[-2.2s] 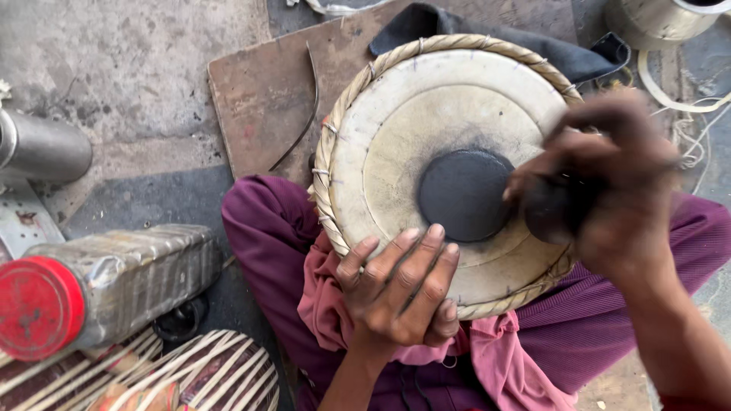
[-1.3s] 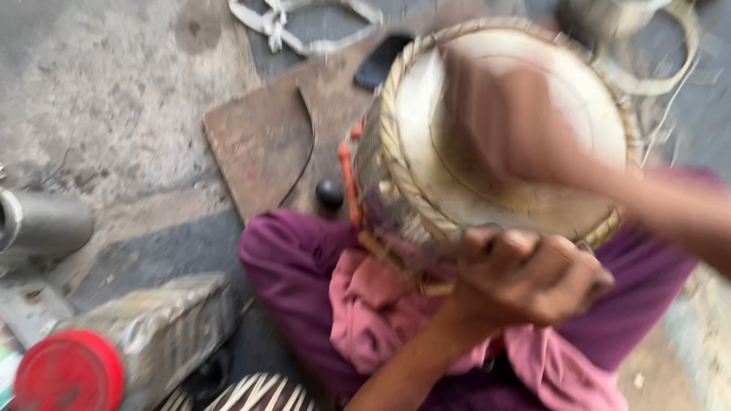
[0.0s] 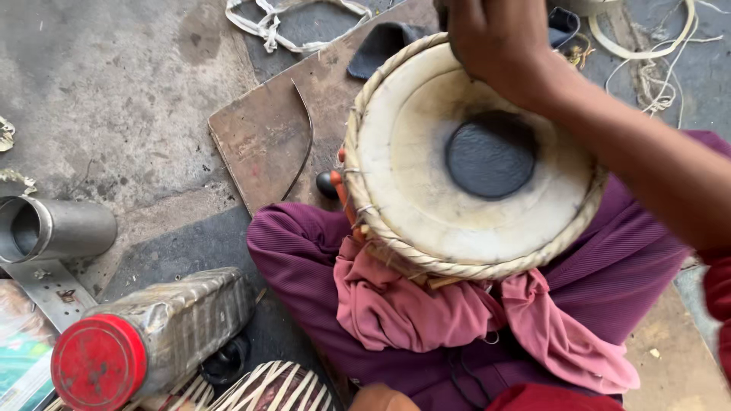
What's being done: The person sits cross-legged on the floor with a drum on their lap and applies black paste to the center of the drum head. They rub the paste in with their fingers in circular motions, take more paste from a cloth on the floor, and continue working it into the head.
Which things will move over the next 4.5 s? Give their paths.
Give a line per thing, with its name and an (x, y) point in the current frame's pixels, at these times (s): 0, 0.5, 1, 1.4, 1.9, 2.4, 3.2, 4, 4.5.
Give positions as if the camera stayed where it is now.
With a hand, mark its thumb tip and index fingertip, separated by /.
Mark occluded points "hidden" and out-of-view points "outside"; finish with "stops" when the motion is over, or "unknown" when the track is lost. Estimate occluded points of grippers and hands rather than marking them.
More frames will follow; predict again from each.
laced hand drum with black center: (473, 160) (473, 160) (473, 160) (473, 160) (467, 163) (461, 158) (417, 163) (409, 153) (417, 164)
large smooth black polishing stone: hidden (431, 43) (422, 210) hidden hidden hidden hidden hidden hidden
left hand: (450, 195)/(427, 198) (474, 228)/(430, 211) (485, 204)/(413, 184) (467, 191)/(448, 174) (528, 121)/(542, 108) unknown
right hand: (455, 7)/(448, 7) outside/(424, 25) (423, 77)/(404, 52) outside (515, 12)/(490, 41) (544, 45)/(512, 50) (563, 112)/(520, 83) (537, 123)/(501, 111) (532, 131)/(495, 121)

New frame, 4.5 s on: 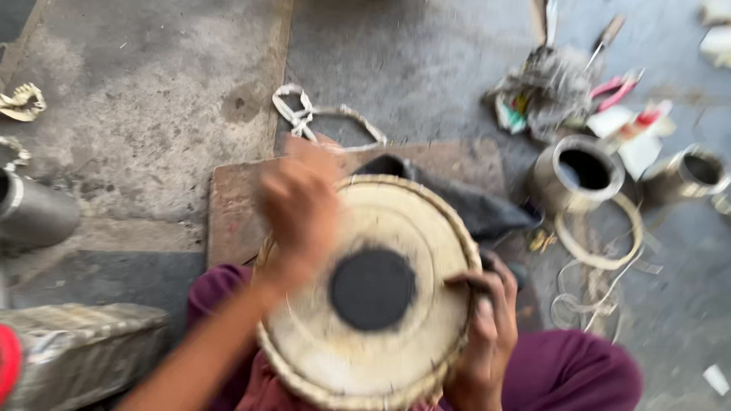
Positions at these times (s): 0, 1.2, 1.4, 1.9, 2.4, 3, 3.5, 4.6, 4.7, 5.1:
laced hand drum with black center: (368, 292) (391, 281) (424, 296) (413, 307) (410, 305) (409, 303) (406, 299) (401, 296) stops
large smooth black polishing stone: hidden hidden hidden hidden (368, 277) (365, 273) (362, 269) (359, 260) stops
right hand: (475, 301)/(452, 276) (522, 292)/(521, 277) (523, 299)/(520, 284) (506, 329)/(500, 317) (514, 318)/(502, 307) (502, 315)/(495, 302) (499, 315)/(496, 304) (516, 295)/(508, 281) (516, 290)/(506, 279) (496, 273)/(480, 278)

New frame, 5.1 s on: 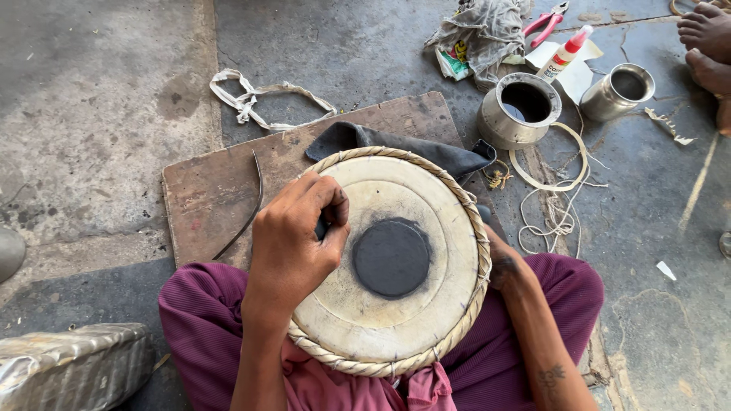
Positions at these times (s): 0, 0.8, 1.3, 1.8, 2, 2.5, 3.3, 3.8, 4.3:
laced hand drum with black center: (378, 261) (377, 266) (375, 266) (369, 267) (369, 268) (369, 268) (368, 264) (374, 258) (361, 226)
left hand: (342, 220)/(335, 213) (341, 222)/(334, 215) (340, 224)/(333, 217) (338, 222)/(331, 217) (338, 220)/(331, 216) (338, 218)/(332, 215) (333, 214)/(326, 210) (405, 257)/(419, 256) (404, 195)/(410, 186)
right hand: (467, 223)/(453, 232) (463, 218)/(451, 212) (457, 220)/(450, 207) (454, 219)/(445, 208) (453, 219)/(444, 205) (452, 221)/(447, 213) (443, 220)/(434, 213) (509, 251)/(496, 213) (515, 235)/(482, 191)

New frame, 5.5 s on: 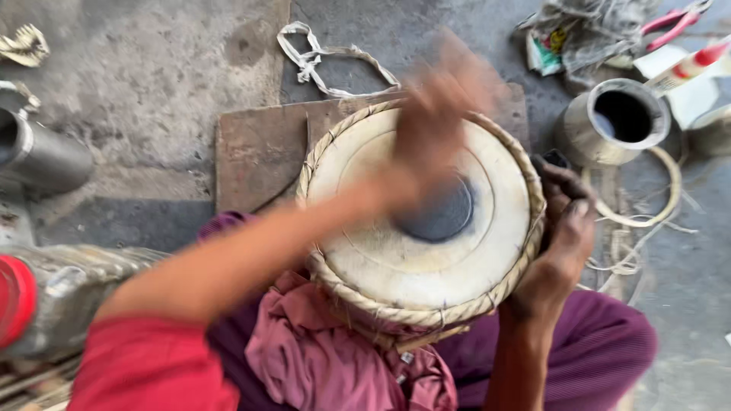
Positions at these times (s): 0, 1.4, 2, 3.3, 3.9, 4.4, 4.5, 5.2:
laced hand drum with black center: (420, 219) (401, 211) (405, 218) (387, 192) (384, 206) (385, 221) (392, 227) (413, 252)
left hand: (496, 108)/(501, 98) (455, 93)/(455, 85) (436, 79)/(434, 74) (455, 104)/(449, 101) (439, 159)/(433, 157) (379, 162)/(370, 163) (421, 237)/(413, 239) (366, 315)/(316, 279)
right hand: (559, 209)/(547, 176) (513, 208)/(516, 181) (488, 228)/(528, 199) (518, 217)/(503, 197) (527, 215)/(500, 198) (533, 256)/(503, 237) (544, 271)/(512, 248) (525, 276)/(597, 261)

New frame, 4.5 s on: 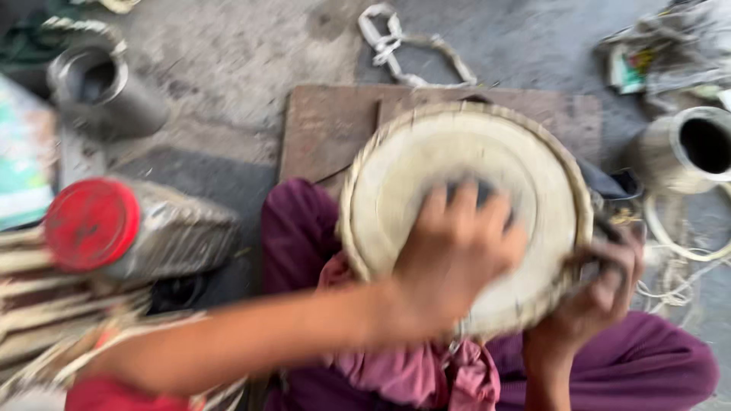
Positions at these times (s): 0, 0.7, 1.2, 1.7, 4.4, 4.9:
laced hand drum with black center: (466, 219) (494, 245) (503, 246) (534, 241) (570, 209) (570, 216)
large smooth black polishing stone: hidden (585, 334) (630, 249) (544, 318) (553, 229) (509, 248)
left hand: (496, 233)/(489, 233) (435, 299)/(391, 256) (439, 301)/(446, 257) (490, 313)/(493, 270) (522, 261)/(480, 226) (500, 273)/(456, 225)
right hand: (627, 285)/(584, 259) (602, 288)/(684, 284) (649, 205)/(685, 198) (646, 210)/(658, 216) (644, 134)/(633, 149) (600, 166)/(600, 173)

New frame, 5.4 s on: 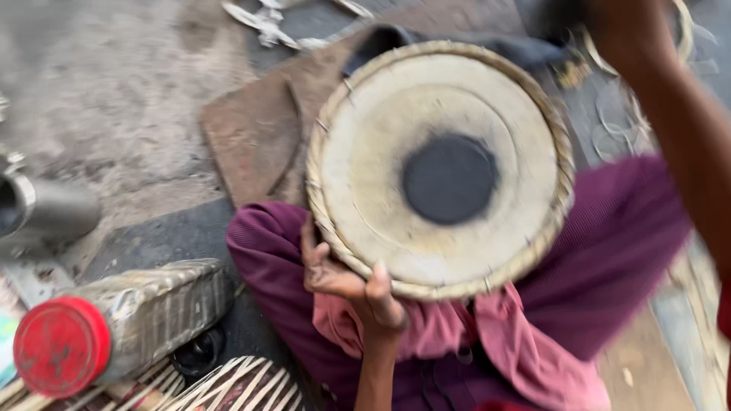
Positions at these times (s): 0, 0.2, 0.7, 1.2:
large smooth black polishing stone: (560, 16) (556, 123) (538, 126) (430, 239)
left hand: (387, 259)/(332, 238) (401, 268)/(343, 240) (423, 265)/(368, 238) (458, 234)/(422, 210)
right hand: outside (626, 34)/(587, 57) (550, 52)/(534, 72) (637, 27)/(606, 18)

